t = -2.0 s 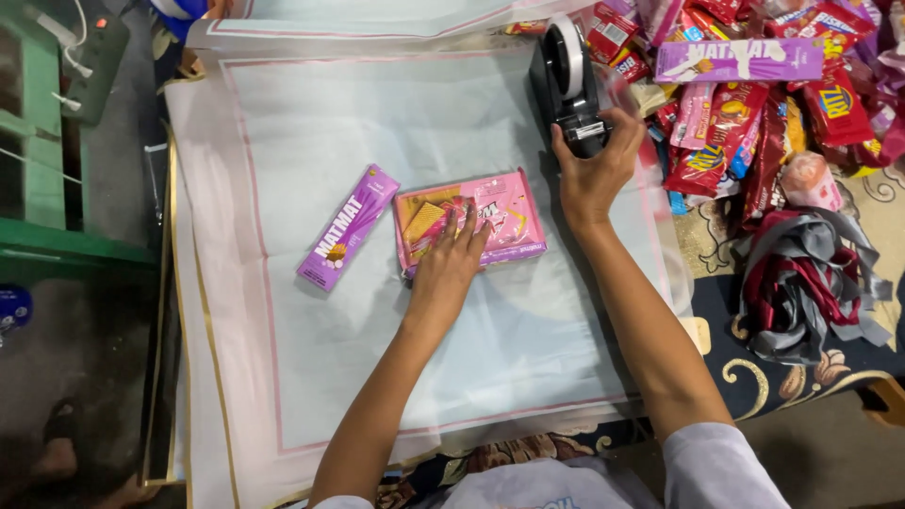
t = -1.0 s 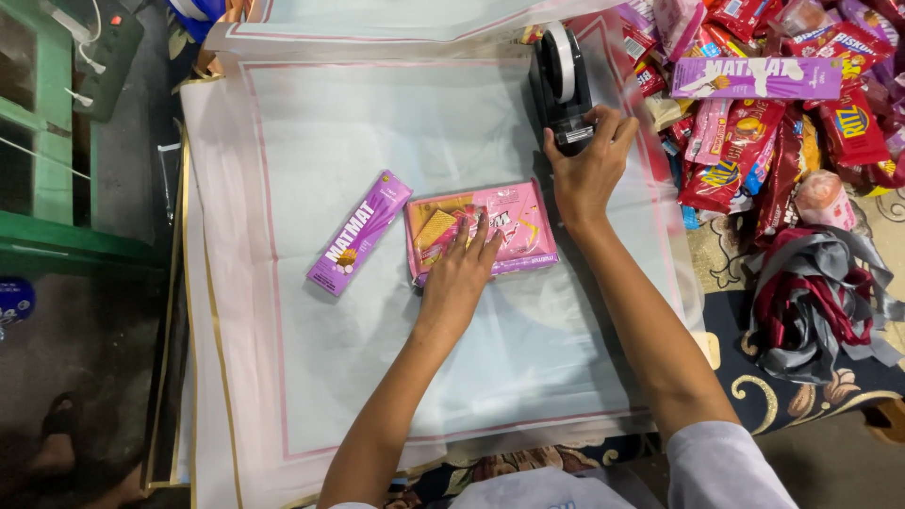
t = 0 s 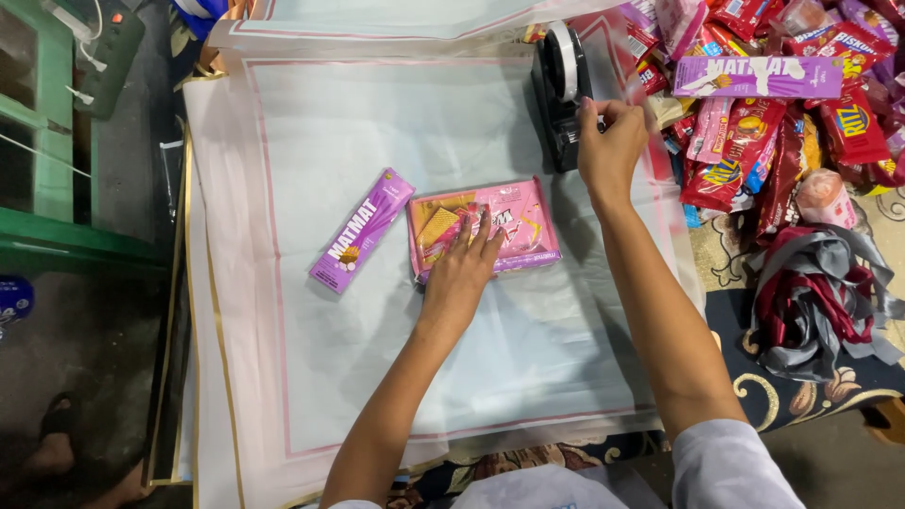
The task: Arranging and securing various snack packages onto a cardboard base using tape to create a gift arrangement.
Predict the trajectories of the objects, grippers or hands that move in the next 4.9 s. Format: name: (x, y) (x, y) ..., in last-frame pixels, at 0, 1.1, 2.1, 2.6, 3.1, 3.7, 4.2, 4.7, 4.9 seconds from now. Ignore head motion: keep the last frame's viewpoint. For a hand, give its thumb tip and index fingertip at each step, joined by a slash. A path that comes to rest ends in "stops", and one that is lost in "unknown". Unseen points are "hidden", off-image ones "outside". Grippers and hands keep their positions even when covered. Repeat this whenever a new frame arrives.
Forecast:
right hand: (587, 103)/(585, 115) (598, 138)/(590, 156) (590, 169)/(589, 179) (530, 225)/(526, 228) (527, 233)/(540, 236) (529, 248)/(534, 251) (524, 247)/(534, 231) (525, 248)/(538, 227) (529, 234)/(532, 226)

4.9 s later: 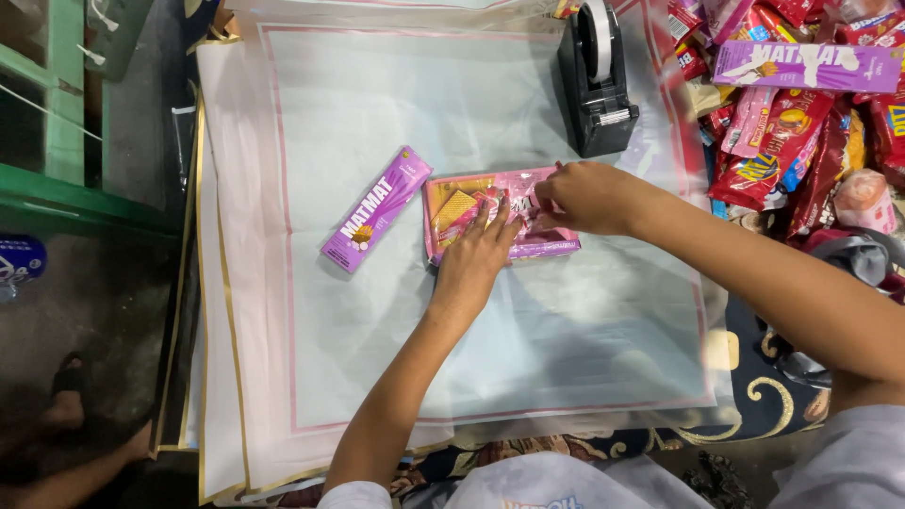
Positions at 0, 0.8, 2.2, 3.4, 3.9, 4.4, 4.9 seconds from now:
left hand: (502, 264)/(515, 222) (489, 273)/(497, 217) (465, 268)/(469, 247) stops
right hand: (549, 222)/(553, 213) (531, 258)/(522, 240) (625, 83)/(621, 103) (618, 143)/(621, 150) (626, 133)/(629, 139) stops

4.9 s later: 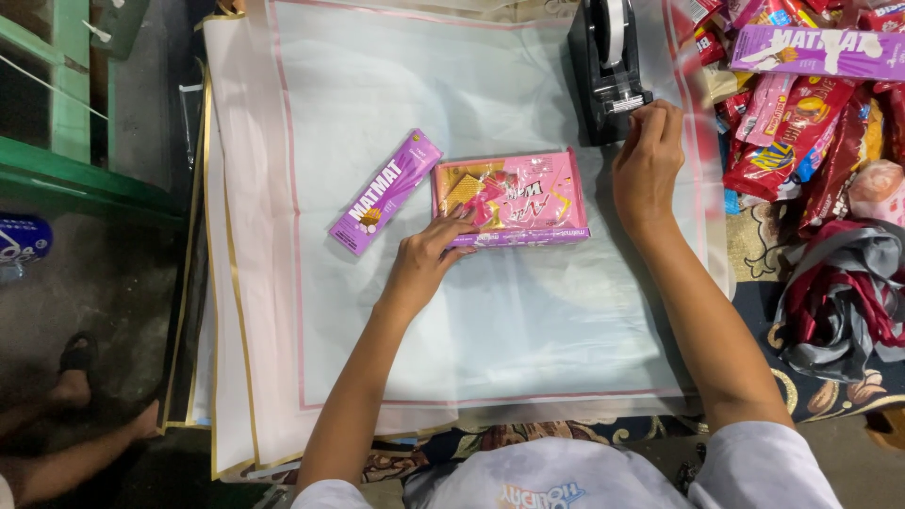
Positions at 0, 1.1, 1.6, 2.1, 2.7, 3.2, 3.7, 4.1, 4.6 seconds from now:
purple MATMAT snack box: (385, 192) (385, 192) (385, 192) (385, 192) (385, 192) (385, 192) (385, 192) (385, 187) (460, 139)
left hand: (472, 250)/(478, 233) (474, 247)/(472, 232) (474, 246)/(472, 232) (476, 246)/(474, 232) (474, 246)/(472, 231) (474, 247)/(476, 224) (424, 204)/(423, 184) (402, 211)/(366, 184) (461, 155)/(452, 128)
right hand: (638, 118)/(637, 122) (490, 206)/(487, 203) (483, 211)/(480, 203) (487, 231)/(483, 219) (491, 227)/(491, 216) (491, 222)/(493, 220) (470, 200)/(490, 229) (472, 200)/(498, 231) (530, 134)/(544, 69)

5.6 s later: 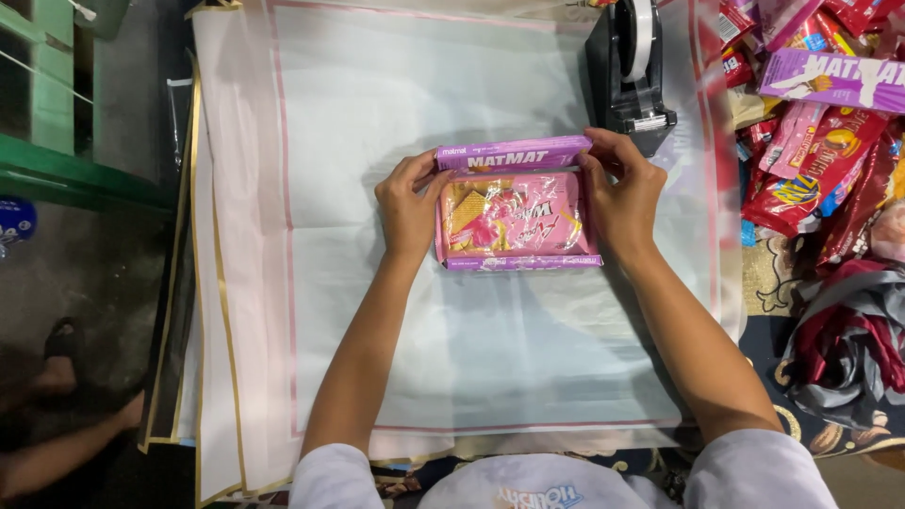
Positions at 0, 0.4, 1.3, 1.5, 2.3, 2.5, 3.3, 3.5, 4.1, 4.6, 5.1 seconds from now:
left hand: (451, 170)/(441, 149) (453, 172)/(446, 140) (473, 180)/(447, 131) (474, 184)/(464, 138) (472, 187)/(471, 148) stops
right hand: (582, 154)/(587, 131) (566, 167)/(577, 138) (555, 182)/(568, 144) (554, 183)/(567, 145) (553, 185)/(568, 138) (555, 187)/(566, 141) (572, 185)/(591, 122) (578, 181)/(586, 130) (700, 112)/(680, 113) (669, 104)/(652, 112) (652, 87)/(649, 100)

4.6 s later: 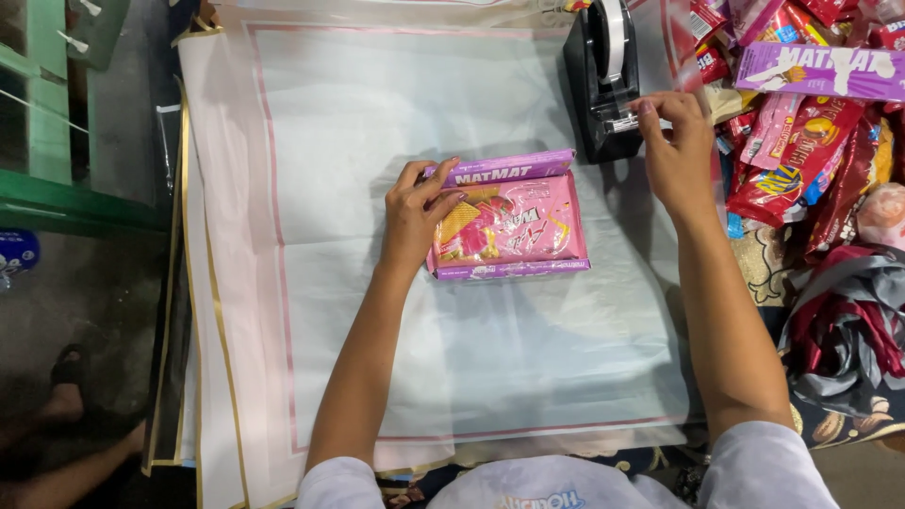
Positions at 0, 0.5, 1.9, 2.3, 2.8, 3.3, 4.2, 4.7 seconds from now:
right hand: (643, 101)/(628, 109) (627, 85)/(626, 98) (634, 149)/(636, 155) (634, 156)/(635, 165) (543, 196)/(544, 187) (542, 190)/(542, 180) (539, 185)/(542, 182) (540, 188)/(551, 187)

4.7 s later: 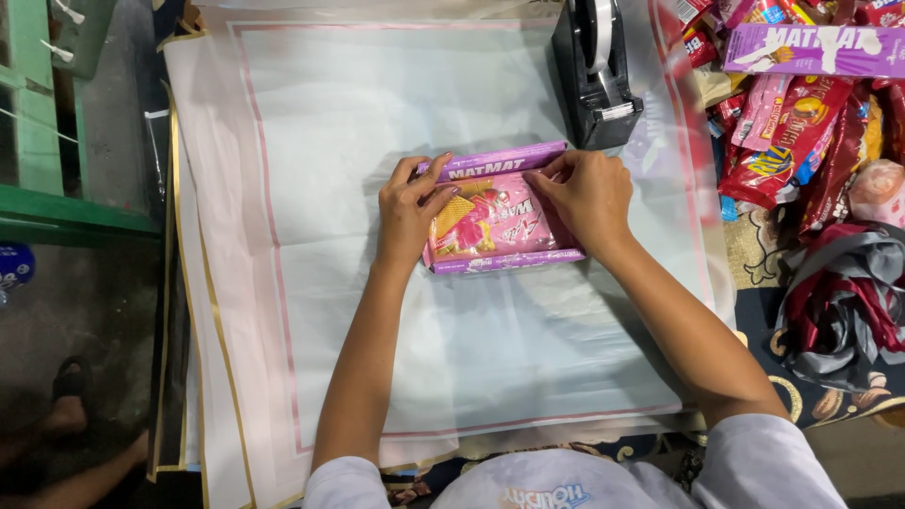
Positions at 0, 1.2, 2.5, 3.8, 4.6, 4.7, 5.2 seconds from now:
right hand: (535, 178)/(545, 177) (624, 84)/(617, 102) (631, 127)/(625, 139) (477, 201)/(470, 188) (467, 192)/(484, 181) (467, 192)/(486, 187) (469, 180)/(485, 183)

